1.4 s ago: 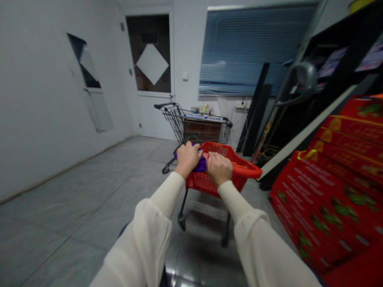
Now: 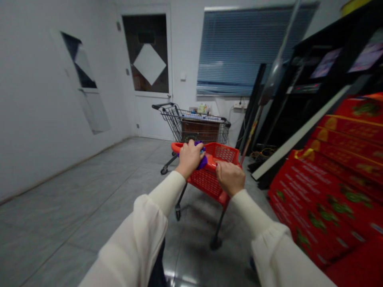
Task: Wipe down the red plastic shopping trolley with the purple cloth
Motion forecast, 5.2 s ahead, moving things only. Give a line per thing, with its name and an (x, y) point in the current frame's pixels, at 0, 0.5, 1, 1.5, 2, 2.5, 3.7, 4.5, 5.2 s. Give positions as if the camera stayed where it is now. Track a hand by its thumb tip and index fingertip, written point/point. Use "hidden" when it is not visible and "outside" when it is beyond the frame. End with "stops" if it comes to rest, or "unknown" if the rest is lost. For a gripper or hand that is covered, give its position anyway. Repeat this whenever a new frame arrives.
red plastic shopping trolley: (209, 174) (211, 175) (212, 176) (212, 176) (210, 171) (211, 172) (217, 173) (224, 176) (226, 181)
purple cloth: (196, 155) (200, 157) (206, 160) (207, 161) (187, 152) (192, 154) (186, 153) (184, 159) (173, 151)
left hand: (204, 152)/(201, 147) (210, 155)/(206, 150) (215, 156)/(212, 152) (215, 157)/(211, 152) (197, 148)/(194, 144) (202, 152)/(199, 148) (195, 153)/(194, 147) (191, 157)/(190, 152) (180, 148)/(179, 143)
right hand: (218, 164)/(218, 166) (226, 166)/(225, 166) (229, 165)/(228, 169) (226, 164)/(226, 169) (232, 173)/(226, 166) (228, 173)/(222, 167) (215, 175)/(221, 163) (199, 170)/(205, 166) (206, 174)/(206, 170)

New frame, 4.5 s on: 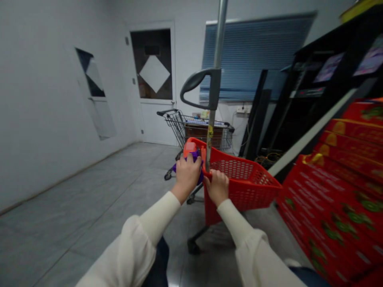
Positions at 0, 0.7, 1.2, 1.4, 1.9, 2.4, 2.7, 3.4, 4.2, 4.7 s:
purple cloth: (190, 165) (178, 157) (176, 158) (183, 164) (180, 159) (199, 169) (211, 172) (198, 170) (215, 180) (210, 179)
left hand: (197, 163)/(196, 158) (186, 154)/(184, 149) (184, 154)/(182, 148) (188, 161)/(187, 154) (184, 161)/(182, 153) (204, 179)/(210, 172) (219, 177)/(220, 175) (208, 166)/(207, 165) (222, 179)/(220, 176) (217, 176)/(216, 174)
right hand: (205, 176)/(210, 172) (212, 181)/(211, 177) (213, 180)/(212, 177) (212, 180)/(212, 177) (211, 181)/(211, 177) (228, 183)/(224, 181) (228, 184)/(224, 181) (228, 185)/(227, 190) (233, 189)/(232, 191) (231, 188)/(231, 192)

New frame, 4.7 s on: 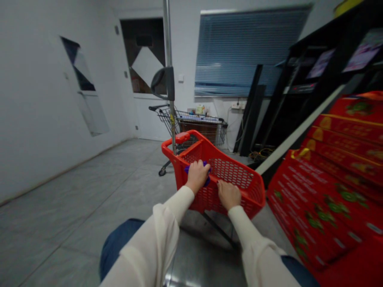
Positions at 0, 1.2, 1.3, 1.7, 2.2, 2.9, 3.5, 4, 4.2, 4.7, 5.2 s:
red plastic shopping trolley: (212, 180) (206, 174) (205, 173) (206, 173) (204, 171) (202, 169) stops
purple cloth: (199, 173) (203, 178) (197, 175) (208, 181) (203, 178) (205, 183) (197, 176) (200, 178) (194, 174) (194, 174) (199, 175)
left hand: (206, 170)/(205, 168) (210, 178)/(210, 173) (206, 174)/(205, 169) (214, 180)/(213, 175) (209, 176)/(208, 172) (212, 181)/(212, 176) (206, 177)/(206, 172) (209, 180)/(207, 173) (204, 175)/(201, 169) (205, 177)/(203, 172) (208, 177)/(207, 171)
right hand: (219, 182)/(220, 185) (222, 190)/(222, 193) (221, 190)/(222, 192) (221, 189)/(222, 193) (220, 188)/(221, 192) (222, 195)/(221, 198) (214, 193)/(214, 197) (220, 196)/(219, 201) (221, 197)/(220, 202) (221, 197)/(219, 202) (228, 197)/(227, 201)

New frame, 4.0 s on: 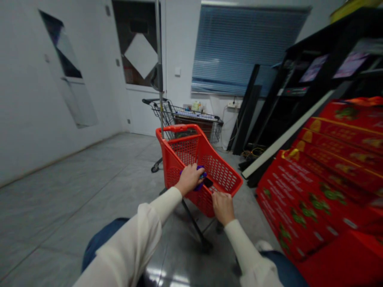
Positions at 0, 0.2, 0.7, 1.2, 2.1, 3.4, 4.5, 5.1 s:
red plastic shopping trolley: (194, 166) (194, 168) (194, 168) (195, 166) (198, 165) (199, 169) (199, 168) (206, 168)
purple cloth: (194, 176) (188, 171) (188, 172) (193, 173) (192, 181) (181, 170) (178, 179) (180, 182)
left hand: (203, 178)/(201, 171) (199, 173)/(195, 167) (199, 175)/(197, 170) (202, 174)/(201, 169) (201, 188)/(203, 180) (190, 177)/(192, 171) (185, 180)/(188, 173) (188, 183)/(190, 177)
right hand: (214, 194)/(212, 199) (215, 195)/(213, 200) (214, 195)/(212, 200) (221, 195)/(220, 199) (213, 191)/(214, 196) (203, 194)/(204, 200) (203, 192)/(204, 197) (200, 192)/(199, 197)

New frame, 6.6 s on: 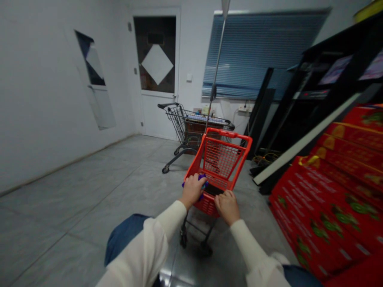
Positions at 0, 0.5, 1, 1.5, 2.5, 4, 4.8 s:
red plastic shopping trolley: (217, 170) (220, 172) (222, 171) (224, 171) (222, 172) (229, 176) (226, 178)
purple cloth: (196, 184) (185, 180) (186, 180) (188, 180) (183, 182) (195, 180) (183, 179)
left hand: (204, 189)/(206, 180) (195, 182)/(196, 176) (195, 182)/(195, 176) (196, 180)/(196, 176) (190, 185)/(193, 177) (202, 181)/(202, 176) (192, 177)/(191, 173)
right hand: (216, 196)/(216, 202) (214, 191)/(212, 194) (211, 193)/(209, 195) (212, 192)/(210, 195) (214, 182)/(215, 185) (218, 181)/(219, 185) (219, 177)/(222, 180)

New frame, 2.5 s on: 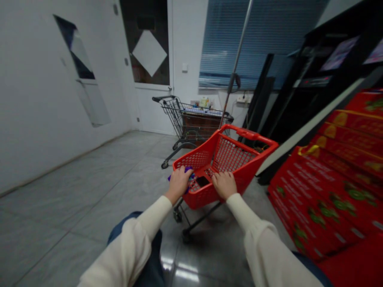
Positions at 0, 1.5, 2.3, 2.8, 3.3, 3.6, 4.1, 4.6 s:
red plastic shopping trolley: (221, 166) (228, 170) (225, 171) (226, 173) (222, 173) stops
purple cloth: (182, 178) (194, 175) (182, 174) (194, 171) (193, 170) (187, 169) stops
left hand: (189, 180)/(192, 172) (200, 176)/(201, 170) (190, 173)/(190, 168) (201, 171)/(201, 165) (201, 169)/(200, 164) (197, 166)/(195, 162) (194, 167)/(192, 162) (194, 167)/(191, 163)
right hand: (213, 176)/(214, 179) (217, 175)/(218, 179) (218, 171)/(221, 174) (216, 172)/(218, 176) (214, 172)/(216, 175) (222, 170)/(223, 175) stops

